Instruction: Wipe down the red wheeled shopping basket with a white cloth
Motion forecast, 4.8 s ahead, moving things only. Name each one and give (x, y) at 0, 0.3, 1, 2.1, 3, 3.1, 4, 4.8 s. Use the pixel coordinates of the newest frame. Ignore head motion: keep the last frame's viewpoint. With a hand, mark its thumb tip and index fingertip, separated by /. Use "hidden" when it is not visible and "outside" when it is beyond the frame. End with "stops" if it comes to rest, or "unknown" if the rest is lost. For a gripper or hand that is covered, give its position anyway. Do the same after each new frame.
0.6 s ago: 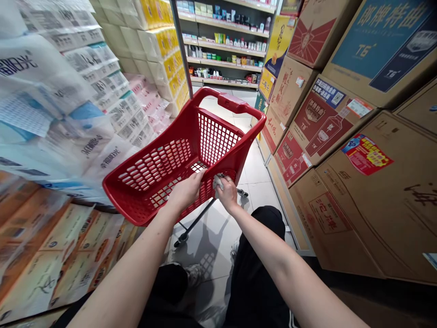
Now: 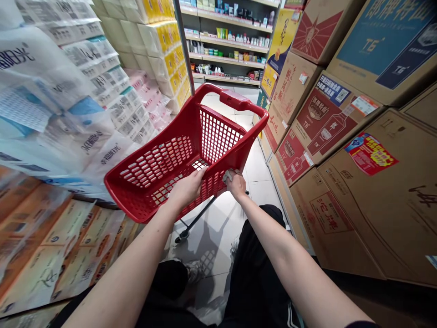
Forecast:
red wheeled shopping basket: (190, 157) (191, 157) (192, 157) (189, 159) (183, 162) (182, 162) (185, 163) (188, 159)
white cloth: (227, 178) (222, 185) (220, 184) (217, 187) (207, 194) (208, 193) (192, 215) (190, 210)
left hand: (202, 183)/(207, 168) (202, 183)/(207, 168) (203, 183)/(208, 167) (179, 201)/(183, 196) (181, 202)/(186, 196) (181, 202)/(185, 197) (175, 193)/(187, 195) (177, 189)/(189, 192)
right hand: (228, 179)/(227, 171) (223, 182)/(224, 176) (220, 184)/(224, 173) (220, 184)/(218, 180) (208, 190)/(206, 187) (208, 190)/(206, 188) (195, 209)/(193, 203) (196, 194)/(200, 193)

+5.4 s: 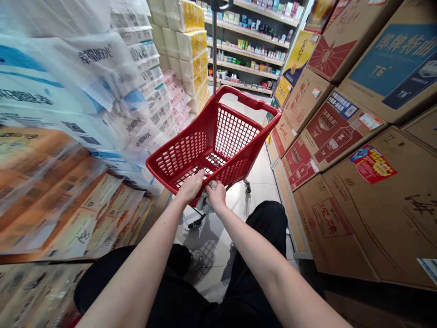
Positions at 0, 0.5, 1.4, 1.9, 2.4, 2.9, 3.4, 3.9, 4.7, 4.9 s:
red wheeled shopping basket: (213, 148) (210, 148) (209, 149) (209, 148) (207, 146) (210, 149) (221, 149) (219, 150) (202, 154) (200, 157)
white cloth: (209, 194) (213, 195) (232, 153) (213, 168) (223, 162) (221, 164) (241, 161) (237, 173) (237, 173) (234, 166)
left hand: (203, 170)/(209, 175) (200, 169)/(208, 173) (199, 167)/(206, 170) (194, 163)/(201, 162) (192, 161)/(199, 159) (190, 173)/(192, 173) (209, 177)/(201, 186) (209, 179)/(201, 187) (224, 187)/(217, 195) (223, 189)/(216, 197)
right hand: (207, 186)/(210, 185) (213, 187)/(217, 186) (232, 154)/(231, 148) (209, 169)/(209, 166) (214, 164)/(213, 163) (214, 167)/(217, 166) (236, 165)/(235, 164) (230, 178)/(228, 177) (242, 180)/(240, 177) (240, 170)/(238, 167)

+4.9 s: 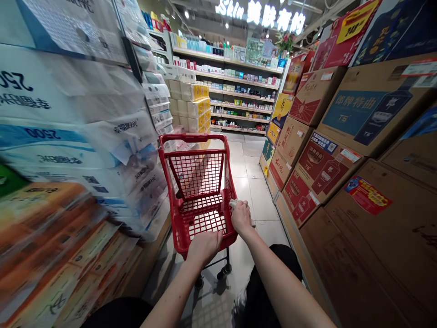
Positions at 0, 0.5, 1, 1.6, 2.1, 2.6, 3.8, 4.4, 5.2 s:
red wheeled shopping basket: (201, 199) (206, 195) (213, 186) (212, 184) (212, 184) (214, 185) (219, 185) (224, 185) (224, 184)
white cloth: (234, 205) (237, 216) (244, 211) (239, 213) (234, 221) (241, 216) (239, 223) (252, 217) (247, 228)
left hand: (223, 231)/(216, 242) (220, 233)/(214, 240) (217, 225)/(208, 234) (218, 220)/(208, 231) (217, 220)/(208, 231) (217, 223)/(208, 232) (220, 225)/(211, 232) (229, 229)/(222, 234) (236, 236)/(226, 238)
right hand: (240, 209)/(238, 206) (243, 222)/(242, 214) (247, 219)/(246, 208) (244, 225)/(239, 213) (237, 221)/(236, 221) (243, 220)/(239, 223) (236, 226)/(237, 224) (253, 222)/(251, 222) (243, 223)/(246, 225)

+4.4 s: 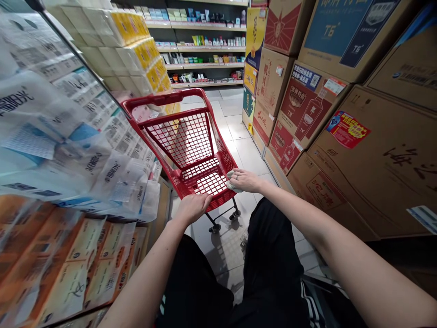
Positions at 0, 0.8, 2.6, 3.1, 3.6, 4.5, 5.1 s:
red wheeled shopping basket: (193, 155) (192, 155) (197, 157) (192, 160) (191, 158) (175, 168) (160, 173)
white cloth: (232, 180) (229, 191) (247, 177) (246, 180) (246, 182) (246, 171) (249, 163)
left hand: (210, 197)/(206, 203) (218, 202)/(210, 205) (244, 196)/(234, 192) (226, 188)/(221, 186) (226, 185)/(221, 183) (212, 183)/(204, 183) (206, 184)/(200, 186)
right hand: (234, 184)/(233, 185) (224, 188)/(228, 189) (249, 173)/(251, 175) unknown

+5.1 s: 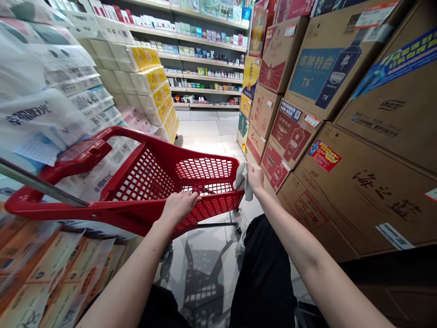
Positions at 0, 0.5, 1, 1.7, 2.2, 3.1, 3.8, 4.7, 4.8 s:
white cloth: (242, 179) (241, 159) (236, 179) (238, 180) (240, 186) (236, 188) (229, 192) stops
left hand: (200, 198)/(194, 200) (200, 197)/(193, 200) (200, 198)/(193, 201) (201, 195)/(194, 198) (201, 192)/(195, 195) (202, 189)/(196, 193) (202, 190)/(196, 193) (194, 193)/(188, 195) (185, 193)/(177, 197)
right hand: (249, 162)/(245, 168) (240, 154)/(241, 155) (239, 177)/(245, 174) (241, 179)/(247, 178) (244, 184)/(246, 187) (237, 184)/(238, 182) (230, 187)/(230, 182) (233, 187)/(233, 185) (232, 187)/(233, 185)

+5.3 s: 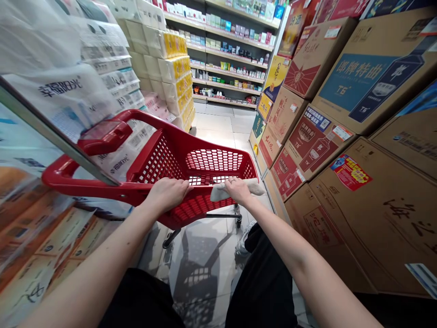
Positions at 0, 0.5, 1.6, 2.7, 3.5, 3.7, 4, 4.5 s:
red wheeled shopping basket: (174, 172) (174, 173) (176, 174) (181, 174) stops
white cloth: (229, 190) (240, 189) (210, 194) (237, 194) (221, 192) (241, 191) (249, 189) (226, 193)
left hand: (192, 187)/(185, 190) (194, 188)/(184, 191) (187, 187)/(175, 193) (191, 186)/(178, 193) (189, 185)/(181, 189) stops
right hand: (222, 189)/(227, 185) (238, 188)/(241, 185) (203, 193)/(210, 188) (234, 193)/(234, 190) (218, 192)/(217, 186) (241, 189)/(238, 184) (256, 188)/(251, 180) (230, 189)/(229, 184)

